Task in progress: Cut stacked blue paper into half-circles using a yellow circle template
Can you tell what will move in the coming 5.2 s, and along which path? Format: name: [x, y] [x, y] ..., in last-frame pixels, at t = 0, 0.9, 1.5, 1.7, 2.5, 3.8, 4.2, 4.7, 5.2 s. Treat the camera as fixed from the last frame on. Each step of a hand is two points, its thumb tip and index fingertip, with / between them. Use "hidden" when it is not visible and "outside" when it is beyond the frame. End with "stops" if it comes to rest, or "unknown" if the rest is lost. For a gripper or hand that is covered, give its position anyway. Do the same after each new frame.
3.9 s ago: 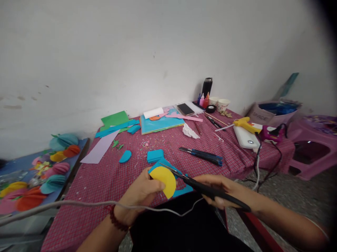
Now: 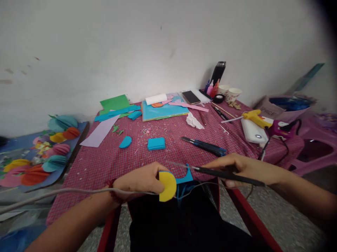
yellow half-circle template: [168, 186] [146, 127] [149, 132] [150, 134] [150, 136] [160, 127] stops
stack of blue paper pieces: hidden hidden hidden hidden [147, 137] [125, 141] stops
left hand: [160, 191]/[168, 190] [141, 126]/[142, 128] [146, 132]/[147, 133] [145, 133]/[149, 133] [149, 135]/[151, 136] [125, 140]/[125, 137] [152, 144]/[153, 141] [157, 148]/[156, 142] [153, 143]/[155, 143]

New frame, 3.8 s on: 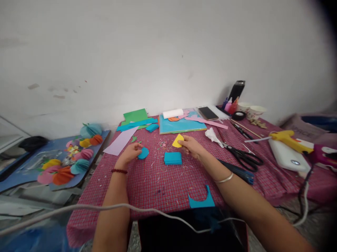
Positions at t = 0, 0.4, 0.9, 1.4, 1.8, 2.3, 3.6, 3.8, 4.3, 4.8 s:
yellow half-circle template: [178, 141] [179, 142] [178, 142] [178, 142] [176, 144] [173, 155] [175, 145] [175, 145] [176, 145] [178, 145]
stack of blue paper pieces: [173, 158] [173, 158] [175, 157] [175, 157] [169, 152] [169, 152] [175, 141] stops
left hand: [143, 151]/[143, 148] [170, 158]/[171, 155] [174, 163]/[173, 157] [170, 157]/[172, 157] [162, 153]/[170, 149] [168, 153]/[169, 150] [173, 147]/[172, 144] [172, 146]/[171, 145] [172, 146]/[171, 148] [176, 146]/[173, 146]
right hand: [177, 142]/[179, 142] [177, 140]/[178, 142] [177, 140]/[178, 143] [178, 141]/[178, 143] [176, 144]/[175, 145] [175, 155]/[174, 153] [178, 146]/[178, 141] [179, 146]/[178, 142] [179, 146]/[179, 146] [179, 142]/[181, 143]

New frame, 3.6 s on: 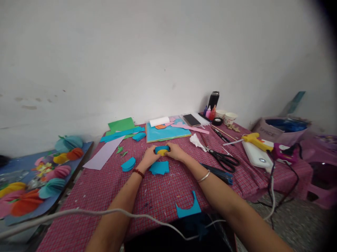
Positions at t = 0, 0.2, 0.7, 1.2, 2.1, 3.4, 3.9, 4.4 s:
yellow half-circle template: [162, 153] [163, 153] [163, 153] [165, 153] [163, 147] [138, 153] stops
black scissors: [221, 158] [221, 158] [221, 158] [221, 158] [221, 158] [221, 158] [221, 158] [207, 167]
stack of blue paper pieces: [162, 148] [162, 149] [162, 151] [161, 149] [164, 141] [139, 148] [135, 149] [135, 148]
left hand: [161, 155]/[159, 152] [159, 155]/[158, 153] [160, 155]/[159, 156] [163, 154]/[159, 155] [164, 147]/[159, 152] [140, 156]/[136, 158] stops
right hand: [166, 154]/[165, 149] [167, 154]/[166, 149] [167, 154]/[167, 153] [165, 150]/[167, 150] [165, 144]/[166, 145] unknown

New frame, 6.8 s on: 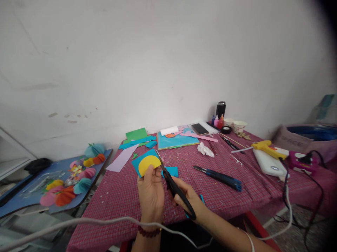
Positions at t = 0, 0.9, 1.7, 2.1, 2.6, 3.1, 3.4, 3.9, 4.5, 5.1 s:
yellow half-circle template: [149, 164] [150, 165] [151, 165] [148, 164] [146, 163] [146, 163] [148, 162] [157, 170] [161, 174] [163, 177]
black scissors: [173, 185] [172, 185] [177, 188] [175, 188] [175, 187] [180, 188] [179, 187] [183, 188] [185, 189] [190, 191]
stack of blue paper pieces: [145, 157] [145, 158] [147, 159] [145, 157] [145, 156] [146, 155] [147, 154] [155, 160] [158, 164] [161, 166]
left hand: [152, 165]/[149, 164] [153, 166]/[150, 165] [154, 166]/[150, 168] [151, 166]/[148, 165] [150, 165]/[145, 163] [150, 164]/[146, 162] [152, 164]/[148, 163] [161, 171]/[159, 167] [164, 176]/[162, 171] [165, 179]/[164, 173]
right hand: [173, 198]/[164, 179] [174, 198]/[165, 179] [176, 199]/[168, 180] [174, 199]/[167, 181] [175, 198]/[167, 181] [178, 200]/[169, 183] [182, 199]/[171, 185] [190, 199]/[174, 184] [187, 201]/[176, 184] [195, 202]/[180, 187]

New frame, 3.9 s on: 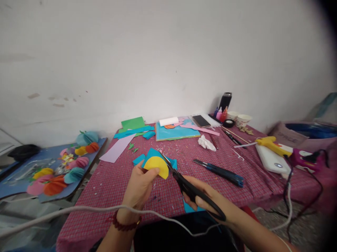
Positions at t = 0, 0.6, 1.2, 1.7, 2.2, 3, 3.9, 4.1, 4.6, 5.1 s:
yellow half-circle template: [157, 166] [161, 170] [163, 174] [167, 178] [168, 187] [174, 198] [184, 208] [183, 209] [184, 211] [184, 213]
black scissors: [187, 187] [189, 188] [195, 191] [204, 194] [212, 197] [215, 201] [216, 205] [216, 204] [219, 205] [221, 203]
stack of blue paper pieces: [154, 155] [158, 158] [162, 161] [166, 164] [169, 172] [174, 180] [184, 190] [184, 190] [184, 191] [185, 193]
left hand: [161, 167]/[159, 162] [165, 173]/[163, 167] [166, 177]/[165, 170] [168, 182]/[170, 174] [168, 192]/[173, 185] [171, 204]/[177, 198] [182, 214]/[186, 206] [181, 213]/[186, 204] [182, 216]/[186, 206] [180, 217]/[185, 202]
right hand: [196, 202]/[176, 182] [192, 203]/[177, 181] [202, 205]/[183, 185] [211, 210]/[191, 189] [219, 215]/[197, 193] [234, 218]/[203, 203] [225, 227]/[197, 201] [225, 226]/[197, 200] [227, 224]/[199, 201] [230, 223]/[203, 204]

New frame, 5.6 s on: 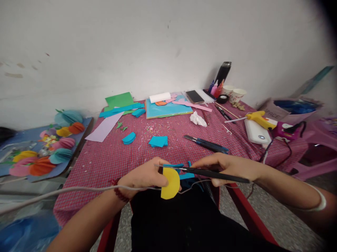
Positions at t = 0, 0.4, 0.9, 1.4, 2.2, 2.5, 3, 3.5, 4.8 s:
yellow half-circle template: [171, 183] [171, 184] [167, 173] [162, 151] [155, 144] stops
black scissors: [206, 173] [206, 173] [210, 147] [213, 142] [216, 136] stops
stack of blue paper pieces: [173, 166] [173, 167] hidden hidden [151, 144] stops
left hand: [168, 188]/[177, 181] [167, 188]/[177, 182] [165, 177]/[171, 172] [164, 154]/[164, 151] [153, 144]/[152, 146] [152, 142]/[153, 145] [157, 146]/[155, 147] [157, 143]/[155, 145] [154, 145]/[149, 148]
right hand: [215, 188]/[190, 174] [215, 187]/[192, 175] [210, 156]/[198, 143] [206, 135]/[202, 134] [155, 139]/[157, 143] [156, 141]/[155, 144] [160, 140]/[156, 143] [158, 141]/[160, 145] [158, 141]/[156, 135]

